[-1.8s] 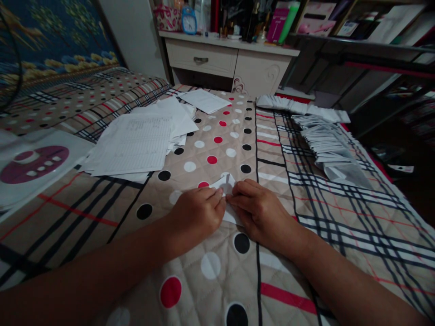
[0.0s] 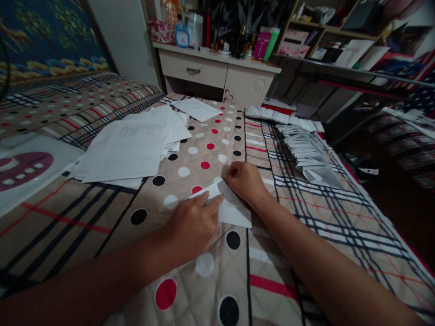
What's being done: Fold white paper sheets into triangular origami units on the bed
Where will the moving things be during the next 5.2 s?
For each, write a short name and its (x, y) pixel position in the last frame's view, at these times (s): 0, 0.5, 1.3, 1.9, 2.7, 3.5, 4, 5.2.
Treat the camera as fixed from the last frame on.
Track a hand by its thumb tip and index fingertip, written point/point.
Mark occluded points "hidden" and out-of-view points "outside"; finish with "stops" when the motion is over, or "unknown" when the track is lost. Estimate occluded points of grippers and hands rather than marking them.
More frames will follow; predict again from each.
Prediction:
folded white paper sheet: (226, 204) (223, 201) (215, 205) (213, 203) (213, 219) (207, 187) (212, 205) (223, 194)
left hand: (214, 219)/(220, 208) (217, 206)/(220, 204) (218, 215)/(214, 201) (217, 211)/(212, 202) (207, 203)/(205, 196) (215, 203)/(209, 175) (212, 215)/(212, 202) (218, 188)/(222, 186)
right hand: (226, 176)/(228, 178) (227, 199)/(235, 202) (223, 215)/(229, 213) (221, 201)/(225, 202) (224, 202)/(234, 208) (217, 205)/(228, 206) (214, 212)/(219, 201) (230, 200)/(231, 186)

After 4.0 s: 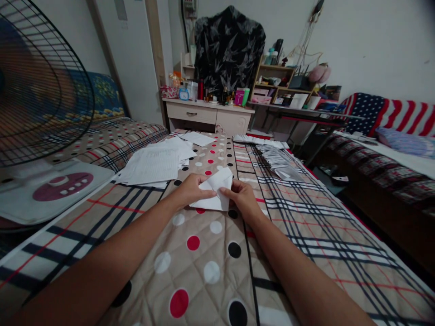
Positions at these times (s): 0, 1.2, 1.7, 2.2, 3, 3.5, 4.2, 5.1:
folded white paper sheet: (217, 189) (223, 190) (225, 190) (224, 189) (223, 190) (223, 189) (224, 188) (225, 177)
left hand: (218, 196)/(217, 190) (220, 186)/(222, 184) (222, 191)/(224, 178) (222, 190)/(222, 178) (214, 184)/(218, 190) (220, 190)/(217, 193) (221, 187)/(215, 180) (225, 174)/(217, 167)
right hand: (220, 189)/(221, 187) (228, 194)/(229, 185) (228, 190)/(229, 178) (228, 190)/(229, 177) (235, 186)/(228, 190) (232, 190)/(230, 191) (231, 188)/(234, 177) (233, 179)/(236, 176)

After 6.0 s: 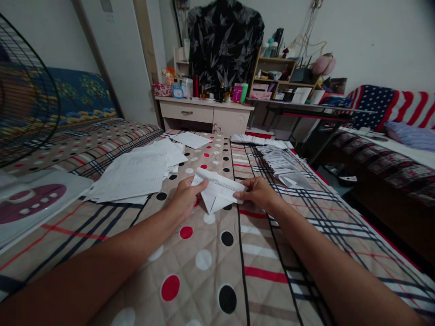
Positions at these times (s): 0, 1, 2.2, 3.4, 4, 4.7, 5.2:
folded white paper sheet: (216, 190) (222, 180) (218, 188) stops
left hand: (212, 181)/(209, 179) (203, 179)/(207, 179) (207, 188)/(198, 196) (208, 186)/(201, 191) (207, 186)/(202, 188) (204, 189)/(200, 189) (204, 190)/(199, 189)
right hand: (231, 198)/(237, 196) (240, 182)/(240, 187) (230, 191)/(237, 199) (232, 192)/(241, 199) (233, 196)/(242, 201) stops

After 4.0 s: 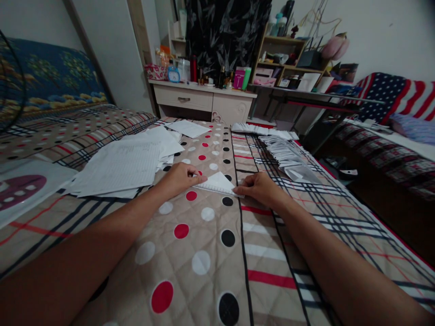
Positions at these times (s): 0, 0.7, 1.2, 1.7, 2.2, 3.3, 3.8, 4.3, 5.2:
folded white paper sheet: (218, 183) (217, 184) (217, 183) (217, 183) (217, 183) (214, 167) (219, 169) (236, 166) (229, 159)
left hand: (206, 179)/(200, 181) (202, 182)/(197, 182) (201, 183)/(196, 181) (202, 183)/(195, 182) (200, 185)/(197, 177) (224, 180)/(217, 180) (210, 170)/(204, 174) (225, 184)/(217, 193) (216, 173)/(201, 187)
right hand: (234, 190)/(243, 195) (233, 191)/(246, 197) (233, 191)/(243, 197) (233, 191)/(244, 196) (235, 192)/(242, 191) (224, 179)/(227, 187) (228, 179)/(233, 186) (233, 173)/(235, 180) (261, 168)/(255, 167)

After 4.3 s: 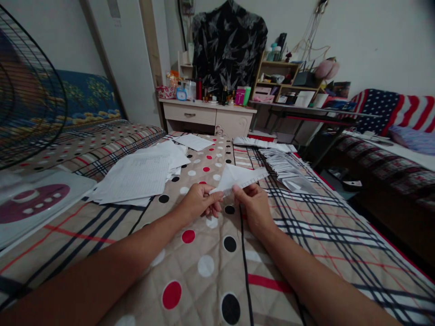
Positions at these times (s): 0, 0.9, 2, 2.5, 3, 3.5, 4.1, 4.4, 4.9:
folded white paper sheet: (237, 177) (231, 172) (222, 203) (222, 193) (219, 202) (223, 192) (221, 200) (215, 212) (229, 197)
left hand: (228, 194)/(221, 202) (220, 184)/(207, 196) (226, 193)/(223, 194) (210, 181)/(207, 186) (212, 179)/(205, 186) (224, 190)/(221, 191) (227, 191)/(223, 191) (221, 183)/(216, 191) (221, 183)/(219, 192)
right hand: (235, 184)/(237, 190) (259, 179)/(254, 179) (226, 190)/(227, 193) (244, 180)/(246, 193) (227, 194)/(227, 197) (228, 189)/(227, 195) (222, 196)/(225, 203) (217, 205)/(230, 214) (231, 192)/(239, 203)

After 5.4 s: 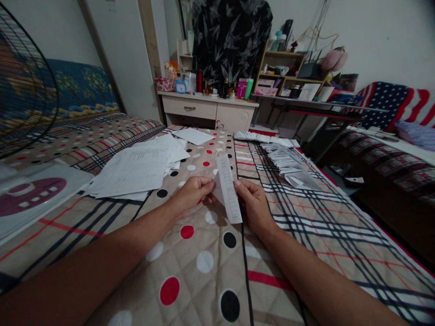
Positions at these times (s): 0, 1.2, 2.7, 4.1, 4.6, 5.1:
left hand: (223, 184)/(219, 193) (217, 199)/(220, 198) (223, 187)/(220, 173) (227, 182)/(224, 178) (230, 186)/(225, 189) (228, 189)/(225, 190)
right hand: (233, 181)/(228, 192) (236, 188)/(237, 177) (232, 183)/(233, 191) (230, 184)/(228, 192) (247, 175)/(237, 176) (231, 184)/(229, 181)

